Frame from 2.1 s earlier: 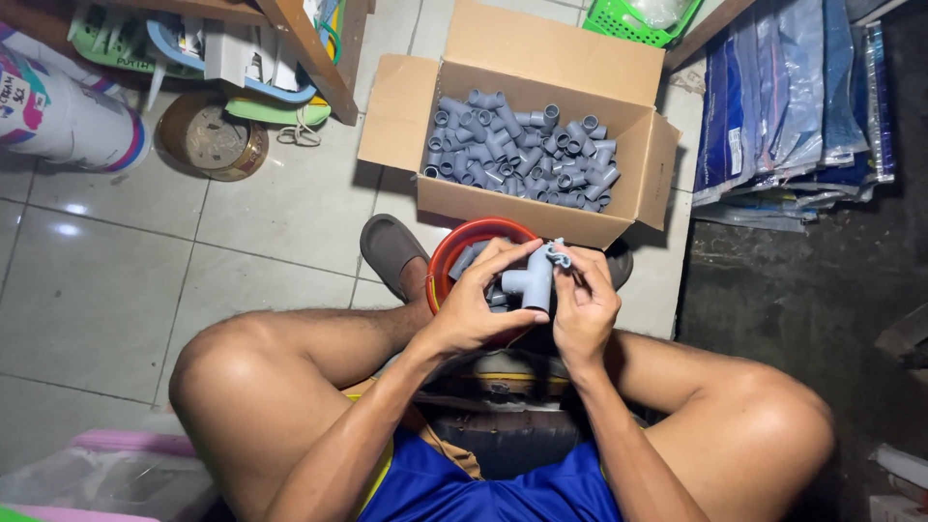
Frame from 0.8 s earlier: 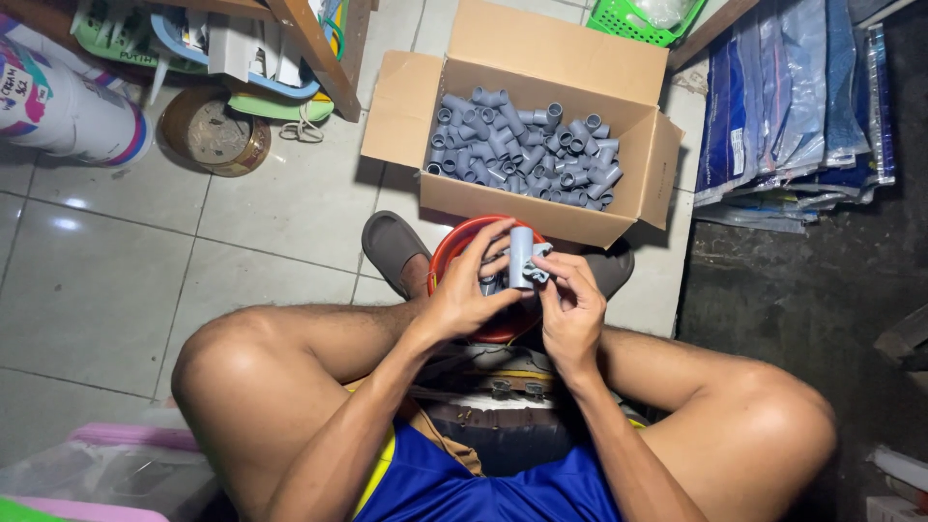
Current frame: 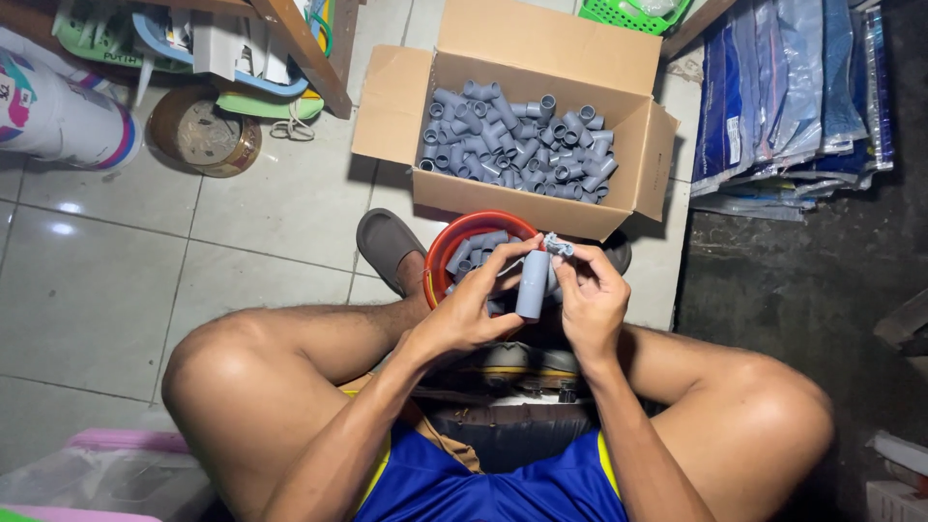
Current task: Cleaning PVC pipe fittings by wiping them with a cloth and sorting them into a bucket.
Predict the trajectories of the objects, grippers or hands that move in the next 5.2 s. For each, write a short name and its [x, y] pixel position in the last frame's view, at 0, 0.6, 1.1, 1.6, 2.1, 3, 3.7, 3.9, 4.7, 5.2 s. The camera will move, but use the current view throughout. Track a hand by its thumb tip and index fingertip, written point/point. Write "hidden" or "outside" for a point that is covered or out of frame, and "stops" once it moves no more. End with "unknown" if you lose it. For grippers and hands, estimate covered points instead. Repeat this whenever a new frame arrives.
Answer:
gray PVC tee fitting: [532, 284] [515, 266] [509, 254] [531, 281] [536, 282] [517, 246] [512, 258] stops
light gray cloth: [557, 248] [532, 274] [536, 265] [552, 270] [560, 251] [551, 243] [511, 315] [511, 316] [531, 297] [540, 282]
left hand: [524, 320]/[535, 244] [516, 301]/[518, 226] [529, 289]/[500, 229] [531, 316]/[531, 242] [535, 325]/[541, 245] [526, 276]/[502, 217] [517, 301]/[508, 224] [514, 313]/[513, 216] [501, 276]/[505, 258] [494, 267]/[503, 240]
right hand: [554, 258]/[554, 249] [527, 284]/[530, 274] [535, 277]/[537, 268] [553, 265]/[548, 256] [548, 260]/[552, 251] [561, 261]/[556, 251] [536, 302]/[522, 266] [529, 298]/[522, 267] [518, 300]/[514, 269] [567, 260]/[552, 266]

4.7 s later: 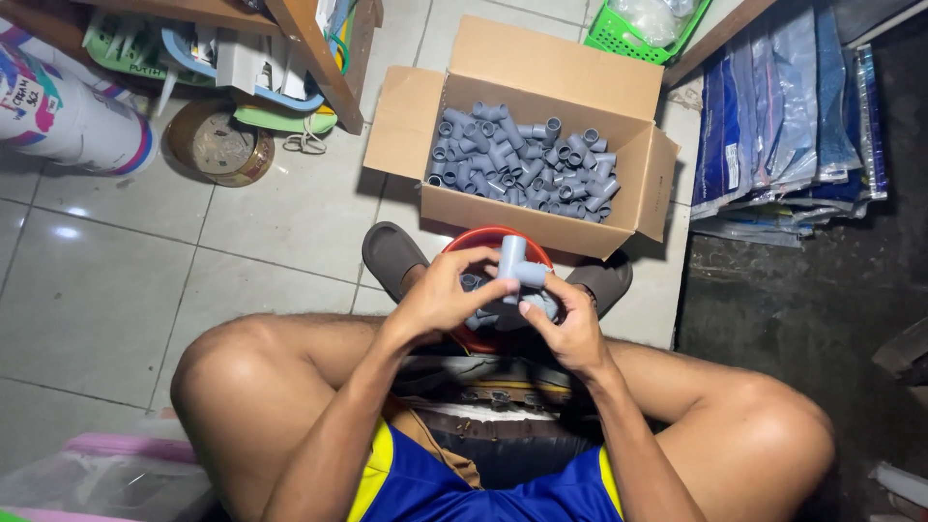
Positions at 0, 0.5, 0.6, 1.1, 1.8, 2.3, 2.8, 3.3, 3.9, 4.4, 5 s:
gray PVC tee fitting: [516, 268] [518, 274] [494, 249] [488, 248] [489, 258] [500, 294] [497, 270] [438, 240] [494, 284] [490, 283] [490, 255]
light gray cloth: [534, 306] [542, 292] [543, 282] [538, 278] [556, 290] [598, 282] [613, 278] [589, 246] [551, 273] [531, 276] [532, 283]
left hand: [505, 284]/[509, 267] [498, 276]/[508, 250] [488, 270]/[490, 241] [501, 273]/[482, 229] [515, 294]/[506, 263] [520, 326]/[518, 298] [529, 295]/[513, 280] [477, 249]/[456, 249] [537, 288]/[536, 264] [531, 279]/[523, 273] [527, 282]/[506, 257]
right hand: [521, 309]/[517, 279] [570, 271]/[554, 276] [579, 268]/[571, 273] [563, 270]/[571, 263] [600, 271]/[599, 263] [668, 269]/[674, 251] [733, 279]/[722, 243] [698, 250]/[710, 238] [565, 271]/[578, 259] [532, 285]/[535, 266] [542, 272]/[562, 262]

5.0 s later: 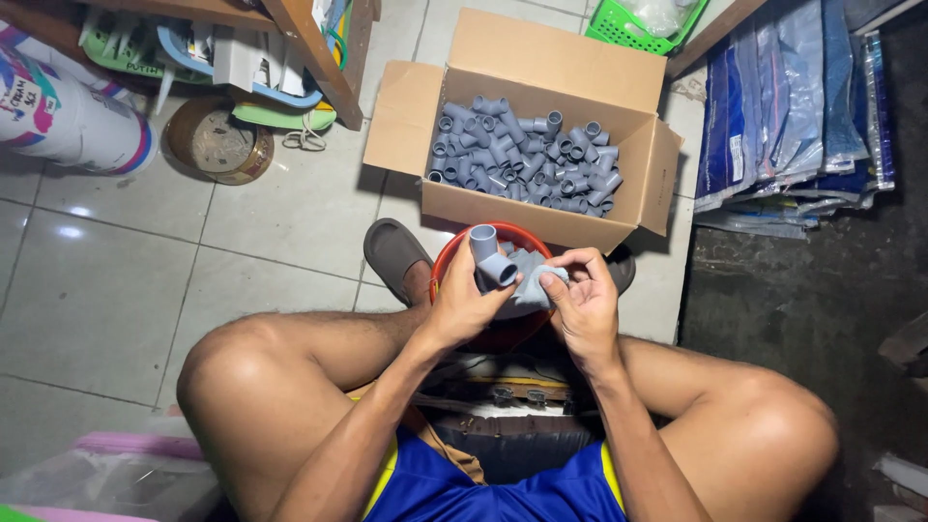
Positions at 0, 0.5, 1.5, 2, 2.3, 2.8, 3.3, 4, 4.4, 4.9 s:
gray PVC tee fitting: [490, 255] [503, 259] [494, 260] [514, 274] [510, 275] [517, 272] [506, 261] stops
light gray cloth: [532, 283] [533, 271] [532, 279] [522, 295] [513, 298] [522, 320] [517, 307] [515, 304] [531, 304] [515, 304]
left hand: [527, 282]/[506, 257] [516, 283]/[502, 255] [517, 290]/[499, 249] [500, 283]/[524, 257] [510, 277]/[522, 259] [490, 263]/[502, 270] [491, 282]/[494, 247] [520, 273]/[499, 241] stops
right hand: [543, 272]/[563, 262] [535, 283]/[534, 279] [517, 297]/[517, 279] [537, 285]/[537, 284] [519, 291]/[521, 274] [532, 292]/[536, 276] [554, 284]/[547, 268] [537, 282]/[543, 268] stops

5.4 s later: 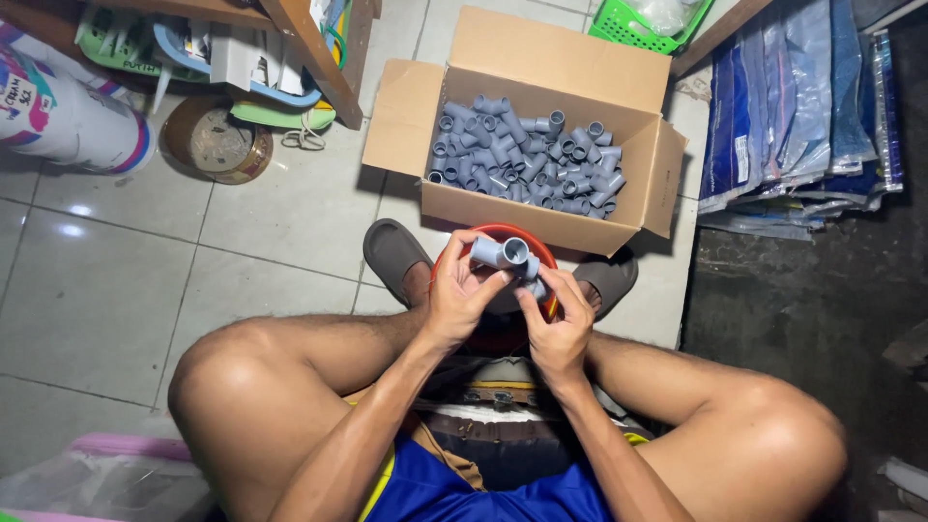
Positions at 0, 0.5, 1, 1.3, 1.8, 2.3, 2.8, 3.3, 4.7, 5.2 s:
gray PVC tee fitting: [508, 255] [507, 283] [496, 253] [504, 263] [508, 266] [508, 268] [499, 263] [501, 274] [461, 286] [472, 274]
light gray cloth: [531, 287] [500, 335] [553, 285] [512, 307] [524, 312] [533, 308] [529, 299] [512, 307] [666, 300] [656, 300]
left hand: [511, 274]/[491, 240] [503, 301]/[502, 263] [490, 268]/[506, 248] [494, 274]/[514, 261] [497, 280]/[513, 268] [495, 283]/[512, 271] [506, 292]/[502, 227] [507, 295]/[508, 260] [454, 295]/[446, 279] [470, 295]/[471, 276]
right hand: [519, 287]/[532, 268] [539, 300]/[517, 283] [552, 282]/[558, 261] [528, 288]/[526, 273] [530, 287]/[530, 275] [525, 287]/[534, 279] [525, 279]/[534, 267] [522, 293]/[527, 275] [747, 280]/[735, 267] [720, 282]/[710, 271]

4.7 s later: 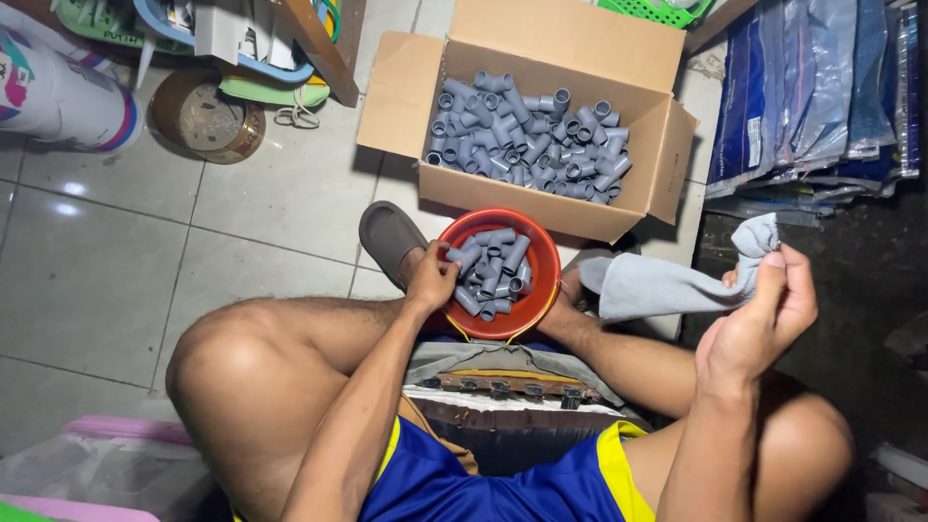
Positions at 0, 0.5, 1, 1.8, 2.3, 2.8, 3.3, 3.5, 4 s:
gray PVC tee fitting: [464, 258] [476, 247] [481, 244] [481, 244] hidden hidden hidden hidden hidden
light gray cloth: [682, 280] [670, 279] [645, 273] [612, 272] [554, 269] [547, 276] [547, 263] [550, 242] [562, 242]
gray PVC tee fitting: hidden hidden hidden [526, 152] [528, 248] [532, 251] [524, 250] [527, 250] [532, 247]
left hand: [457, 267]/[449, 250] [473, 267]/[475, 247] [491, 153]/[482, 111] [513, 163]/[503, 138] [542, 284]/[538, 224] [534, 271]/[525, 219] [542, 285]/[527, 216] [542, 282]/[524, 217] [549, 280]/[533, 212]
right hand: [771, 261]/[760, 247] [741, 262]/[732, 250] [710, 254]/[700, 241] [644, 259]/[663, 227] [549, 283]/[550, 273] [560, 266]/[561, 253] [544, 276]/[538, 265] [543, 269]/[543, 257] [548, 264]/[552, 252]

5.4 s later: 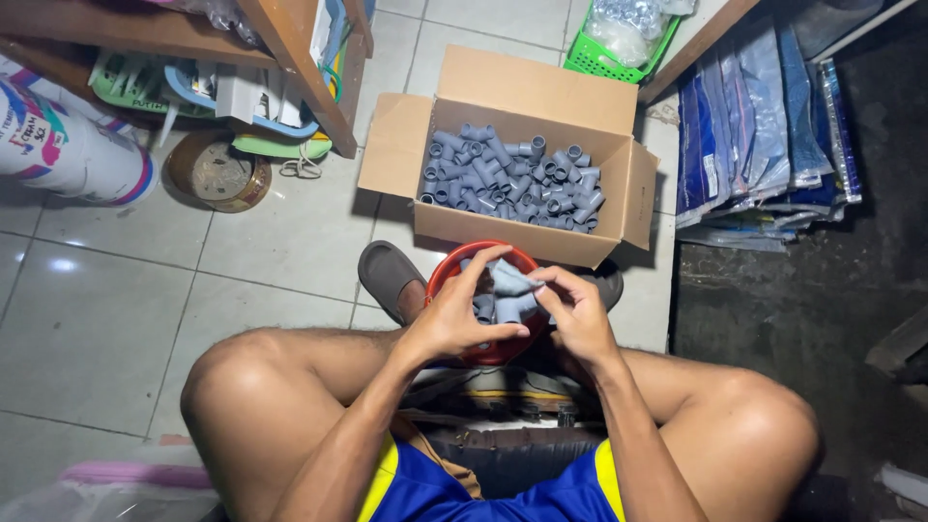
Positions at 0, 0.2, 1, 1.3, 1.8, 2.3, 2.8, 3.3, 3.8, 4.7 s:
light gray cloth: [513, 278] [503, 301] [523, 297] [522, 303] [538, 293] [533, 292] [534, 292] [531, 297] [545, 287] [527, 286]
gray PVC tee fitting: [509, 304] [494, 294] [506, 301] [501, 302] [517, 281] [510, 291] [513, 291] [511, 286] [506, 283] [504, 269]
left hand: [519, 336]/[510, 246] [512, 338]/[504, 255] [506, 334]/[520, 265] [507, 297]/[501, 283] [516, 309]/[516, 255] [517, 319]/[510, 274] [514, 322]/[514, 250] [514, 295]/[508, 283] [500, 279]/[496, 271] [505, 301]/[494, 246]
right hand: [537, 292]/[521, 286] [523, 317]/[513, 322] [527, 302]/[516, 279] [526, 307]/[509, 287] [538, 286]/[525, 272] [540, 288]/[524, 277] [541, 289]/[522, 277] [539, 293]/[525, 273] [554, 284]/[536, 260] [523, 328]/[523, 278]

